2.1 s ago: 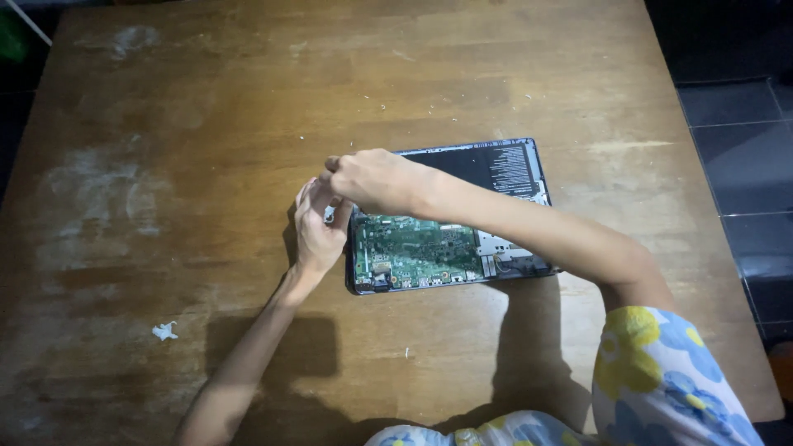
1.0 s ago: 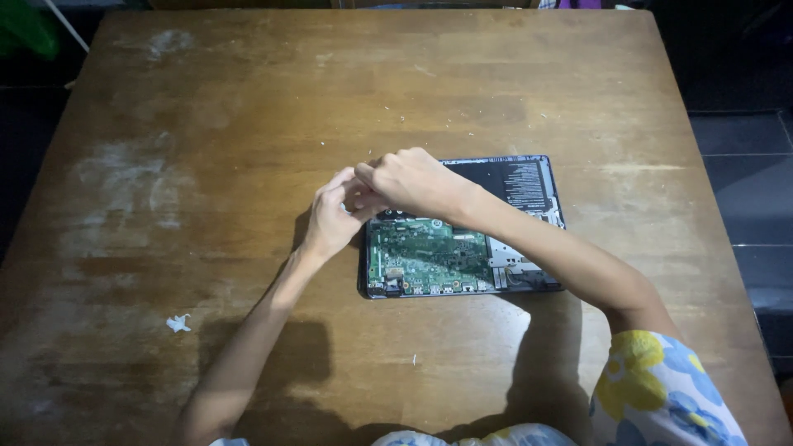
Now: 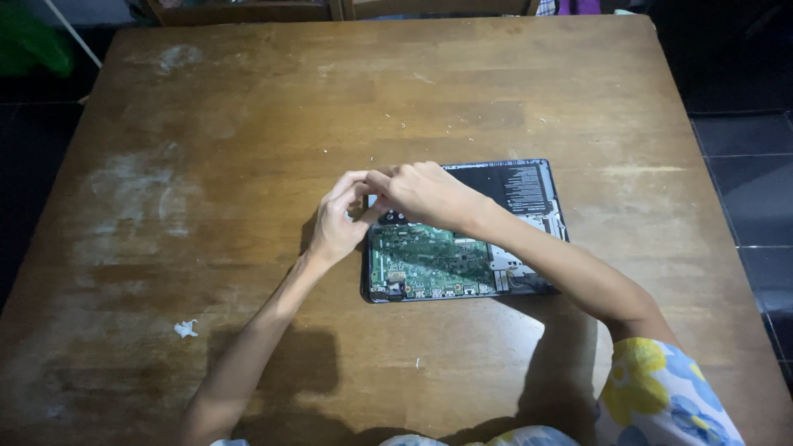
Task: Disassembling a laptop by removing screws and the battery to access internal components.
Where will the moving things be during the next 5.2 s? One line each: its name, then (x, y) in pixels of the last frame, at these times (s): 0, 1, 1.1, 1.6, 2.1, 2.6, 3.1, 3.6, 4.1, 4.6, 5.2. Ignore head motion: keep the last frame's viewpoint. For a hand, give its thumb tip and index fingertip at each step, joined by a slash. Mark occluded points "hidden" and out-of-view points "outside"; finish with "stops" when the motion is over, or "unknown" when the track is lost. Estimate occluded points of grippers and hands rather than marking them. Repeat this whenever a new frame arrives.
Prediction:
red-handled screwdriver: hidden (380, 197) (382, 195) (383, 200) (383, 197) (380, 195) (377, 194) (384, 202) (372, 197) (387, 198) (465, 195)
left hand: (387, 203)/(381, 198) (384, 204)/(381, 203) (387, 209)/(381, 203) (361, 206)/(380, 190) (386, 205)/(385, 202) (387, 209)/(383, 199) (388, 204)/(381, 201) (358, 196)/(375, 200) (381, 207)/(377, 203) (390, 204)/(390, 198) (406, 203)/(419, 201)
right hand: (379, 202)/(383, 191) (378, 205)/(382, 194) (381, 206)/(386, 192) (380, 201)/(380, 193) (381, 205)/(386, 194) (380, 205)/(387, 197) (374, 206)/(383, 193) (384, 200)/(385, 196) (366, 211)/(376, 193) (388, 202)/(389, 194) (477, 189)/(468, 191)

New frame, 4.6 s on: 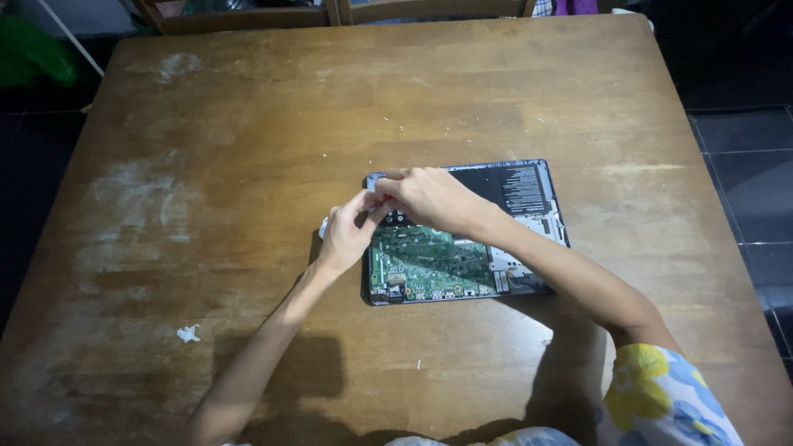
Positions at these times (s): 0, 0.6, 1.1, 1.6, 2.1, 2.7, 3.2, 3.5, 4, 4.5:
red-handled screwdriver: (385, 202) (463, 197) (468, 205) (470, 202) (473, 198) stops
left hand: (389, 208)/(389, 202) (404, 206)/(417, 204) (426, 219)/(430, 210) (426, 215)/(429, 212) (443, 217)/(441, 209) (443, 207)/(439, 213) (440, 201)/(439, 214) (448, 209)/(440, 200) (445, 211)/(444, 206) (450, 212)/(448, 209)
right hand: (387, 206)/(388, 198) (475, 191)/(466, 193) (482, 199)/(472, 196) (481, 203)/(475, 199) (484, 198)/(479, 199) (483, 196)/(485, 206) (483, 195)/(486, 207) (486, 192)/(488, 207) (483, 196)/(486, 207) (484, 200)/(488, 206)

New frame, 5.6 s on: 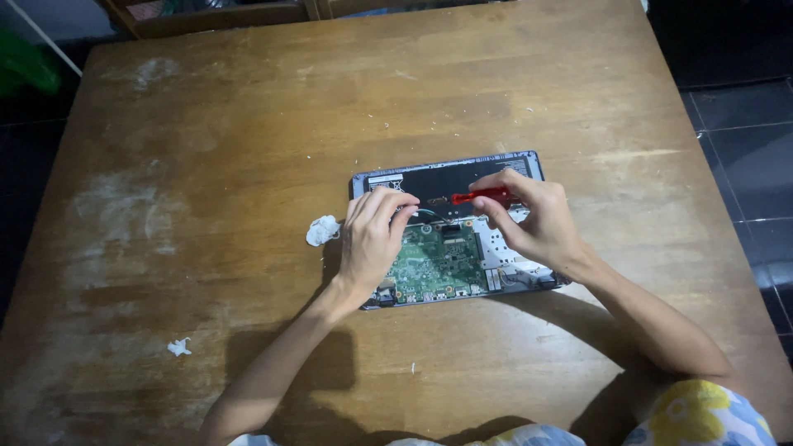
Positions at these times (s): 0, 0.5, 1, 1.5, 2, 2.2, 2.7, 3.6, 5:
red-handled screwdriver: (466, 197) (462, 208) (541, 178) (561, 185) (563, 184) (562, 185) (564, 186) (521, 201) (527, 217)
left hand: (415, 206)/(415, 203) (417, 211)/(420, 210) (406, 210)/(425, 203) (404, 218)/(420, 193) (411, 218)/(424, 194) (412, 217)/(426, 194) (413, 218)/(427, 196) (467, 211)/(463, 208) (470, 221)/(473, 220)
right hand: (477, 200)/(470, 189) (471, 211)/(461, 203) (543, 186)/(546, 173) (567, 185)/(569, 180) (566, 186)/(569, 180) (566, 188)/(568, 183) (570, 190)/(572, 185) (523, 212)/(523, 195) (538, 232)/(529, 220)

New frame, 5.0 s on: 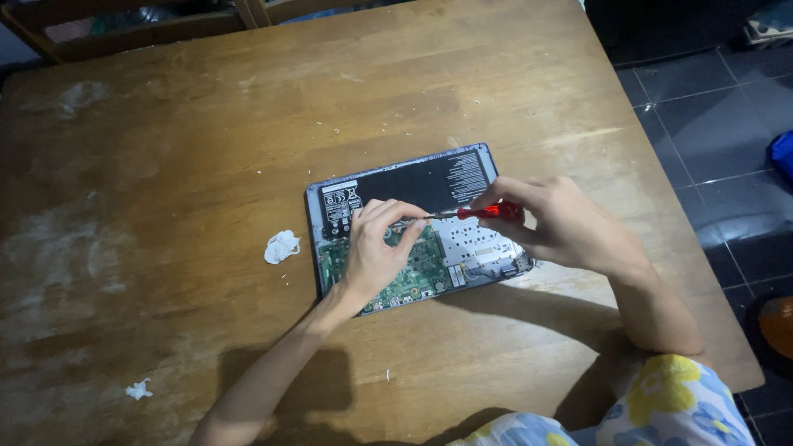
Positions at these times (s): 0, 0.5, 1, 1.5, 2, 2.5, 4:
red-handled screwdriver: (475, 213) (517, 176) stops
left hand: (424, 221)/(426, 220) (471, 225)/(481, 194) (494, 221)/(493, 193) (491, 221)/(493, 192) stops
right hand: (487, 226)/(476, 216) (523, 176)/(527, 174) (517, 176)/(526, 179) (516, 175)/(525, 179) (517, 174)/(529, 178) (513, 177)/(518, 178) (512, 177)/(521, 172)

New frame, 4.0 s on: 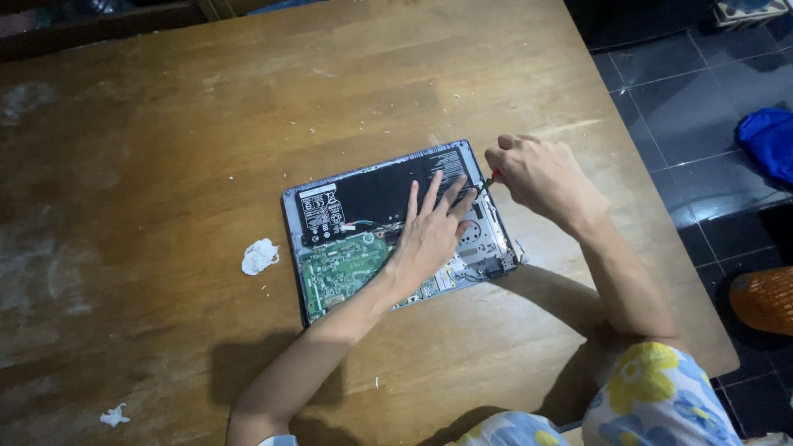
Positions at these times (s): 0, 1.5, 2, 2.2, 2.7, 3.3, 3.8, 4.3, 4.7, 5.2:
right hand: (495, 176)/(503, 171) (490, 172)/(503, 175) (486, 175)/(494, 167) (480, 178)/(499, 177) (478, 163)/(494, 166) (486, 181)/(489, 170) stops

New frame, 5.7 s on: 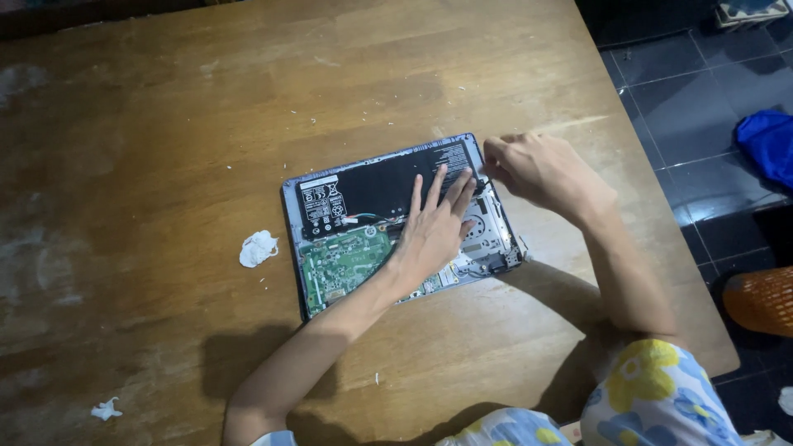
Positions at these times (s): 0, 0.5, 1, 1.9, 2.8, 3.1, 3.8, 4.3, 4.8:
right hand: (493, 169)/(497, 166) (495, 176)/(491, 166) (496, 175)/(489, 170) (493, 174)/(492, 167) (491, 171)/(490, 161) (498, 173)/(494, 165) (484, 174)/(495, 149) (488, 170)/(503, 162) (493, 173)/(501, 168)

